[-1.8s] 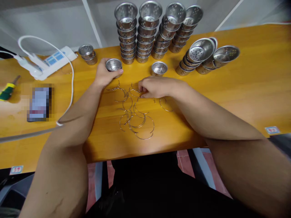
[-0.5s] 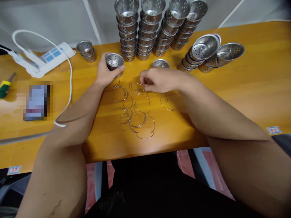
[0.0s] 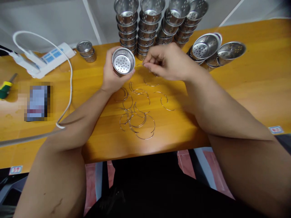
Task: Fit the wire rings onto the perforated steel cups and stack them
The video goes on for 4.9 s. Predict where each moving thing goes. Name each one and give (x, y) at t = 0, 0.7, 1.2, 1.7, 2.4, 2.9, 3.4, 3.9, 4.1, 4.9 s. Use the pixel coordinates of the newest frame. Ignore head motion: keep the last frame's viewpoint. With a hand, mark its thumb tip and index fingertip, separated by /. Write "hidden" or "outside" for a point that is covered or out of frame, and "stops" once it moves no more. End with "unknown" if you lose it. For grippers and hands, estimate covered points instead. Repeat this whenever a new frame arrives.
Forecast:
perforated steel cup: (123, 62) (130, 68) (131, 66) (132, 72) (133, 71) (135, 72) (131, 73) stops
thin wire ring: (146, 68) (146, 67) (146, 65) (140, 69) (140, 68) (136, 70) (136, 74) (135, 75) stops
left hand: (134, 71)/(124, 45) (137, 80)/(133, 49) (130, 81)/(130, 53) (137, 90)/(133, 62) (138, 87)/(135, 62) (142, 89)/(136, 64) (135, 79)/(135, 71) (140, 86)/(135, 71) (139, 88)/(135, 71) (139, 86)/(134, 69)
right hand: (142, 68)/(141, 69) (138, 67)/(136, 64) (138, 64)/(138, 62) (136, 66)/(134, 66) (132, 68)/(138, 68) (136, 70)/(136, 69) (133, 73)/(138, 72) (131, 74)/(140, 73) (130, 75)/(139, 73) (128, 76)/(137, 72)

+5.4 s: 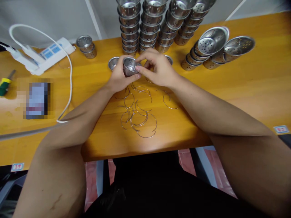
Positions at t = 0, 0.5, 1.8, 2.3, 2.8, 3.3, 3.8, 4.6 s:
perforated steel cup: (130, 66) (131, 66) (147, 60) (168, 50) (168, 53) (168, 56) stops
perforated steel cup: (114, 64) (114, 64) (114, 64) (114, 64) (120, 63) (122, 63) (121, 59) (123, 61)
left hand: (141, 79)/(132, 60) (142, 76)/(134, 60) (140, 77)/(137, 50) (125, 69)/(115, 41) (124, 72)/(116, 44) (127, 69)/(119, 45) (128, 67)/(120, 41) (129, 66)/(125, 45)
right hand: (131, 69)/(134, 63) (131, 70)/(133, 64) (146, 73)/(140, 43) (163, 64)/(161, 49) unknown

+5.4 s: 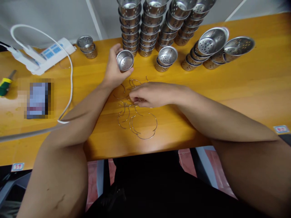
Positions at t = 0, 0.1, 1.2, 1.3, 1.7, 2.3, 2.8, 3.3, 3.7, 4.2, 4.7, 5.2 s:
perforated steel cup: (125, 61) (125, 60) (128, 62) (128, 62) (129, 66) (131, 64) (134, 68) (134, 70) (136, 72) (136, 73) (130, 69) (131, 70)
thin wire ring: (134, 101) (134, 101) (143, 69) (142, 71) (139, 73) (141, 70) (142, 70) (140, 71) (137, 71) stops
left hand: (131, 67)/(122, 45) (131, 67)/(122, 44) (134, 74)/(125, 47) (134, 75)/(126, 49) (137, 81)/(129, 58) (139, 75)/(133, 54) (143, 77)/(136, 62) (142, 82)/(136, 62) (142, 87)/(137, 63) (144, 87)/(138, 66) (142, 76)/(135, 69) (143, 80)/(134, 69)
right hand: (139, 102)/(140, 104) (139, 102)/(140, 103) (134, 57)/(141, 60) (131, 61)/(139, 62) (127, 65)/(133, 68) (131, 62)/(135, 64) (132, 61)/(138, 62) (133, 64)/(139, 65) (132, 66)/(139, 65) (132, 67)/(138, 66) (135, 70)/(136, 68) (128, 72)/(141, 68)

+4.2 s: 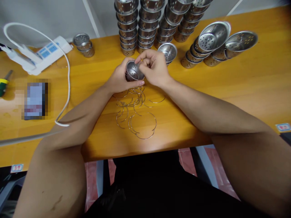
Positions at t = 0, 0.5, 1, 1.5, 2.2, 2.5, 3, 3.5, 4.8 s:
perforated steel cup: (134, 71) (128, 68) (129, 68) stops
left hand: (143, 86)/(136, 65) (140, 75)/(133, 68) (141, 79)/(132, 67) (140, 79)/(133, 66) (140, 80)/(133, 65) (140, 79)/(133, 65) (141, 78)/(133, 65) (140, 73)/(132, 61) (139, 80)/(133, 61)
right hand: (130, 65)/(136, 65) (133, 69)/(134, 67) (126, 71)/(139, 66) (125, 71)/(138, 66) (123, 72)/(137, 67) (124, 72)/(137, 67) (123, 71)/(137, 67) (125, 72)/(136, 60) (127, 81)/(130, 73)

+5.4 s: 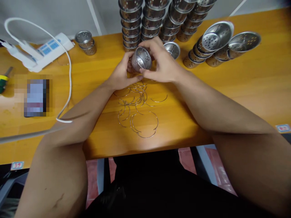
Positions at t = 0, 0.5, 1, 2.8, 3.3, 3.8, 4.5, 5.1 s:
perforated steel cup: (142, 59) (180, 18) hidden (179, 45) stops
perforated steel cup: (84, 39) (84, 39) (84, 39) (85, 41) (86, 46) (107, 46) (116, 57) (118, 55)
thin wire ring: hidden hidden hidden hidden hidden hidden (133, 92) (137, 83)
left hand: (145, 79)/(138, 56) (138, 78)/(137, 60) (136, 77)/(138, 62) (132, 49)/(112, 40) (110, 49)/(88, 43) (126, 59)/(106, 29) (127, 63)/(120, 47) (133, 61)/(122, 46)
right hand: (137, 76)/(135, 51) (169, 43)/(180, 1) unknown

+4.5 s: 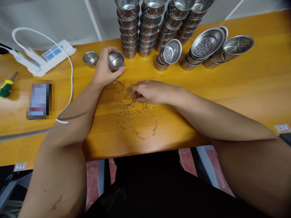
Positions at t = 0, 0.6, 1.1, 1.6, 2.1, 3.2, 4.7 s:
perforated steel cup: (116, 61) (118, 59) (124, 60) (123, 61) (117, 60) (119, 58) (132, 72)
thin wire ring: (132, 94) (136, 86) (140, 72) (138, 73) (138, 74) (139, 70) (136, 72)
left hand: (126, 67)/(119, 52) (132, 64)/(121, 51) (136, 66)/(127, 50) (131, 68)/(126, 52) (127, 63)/(120, 56) (130, 66)/(121, 51) (143, 86)/(133, 66)
right hand: (138, 100)/(137, 99) (141, 89)/(139, 86) (135, 65)/(136, 67) (132, 67)/(139, 67) (131, 65)/(137, 68) (131, 64)/(140, 65) (131, 69)/(135, 68)

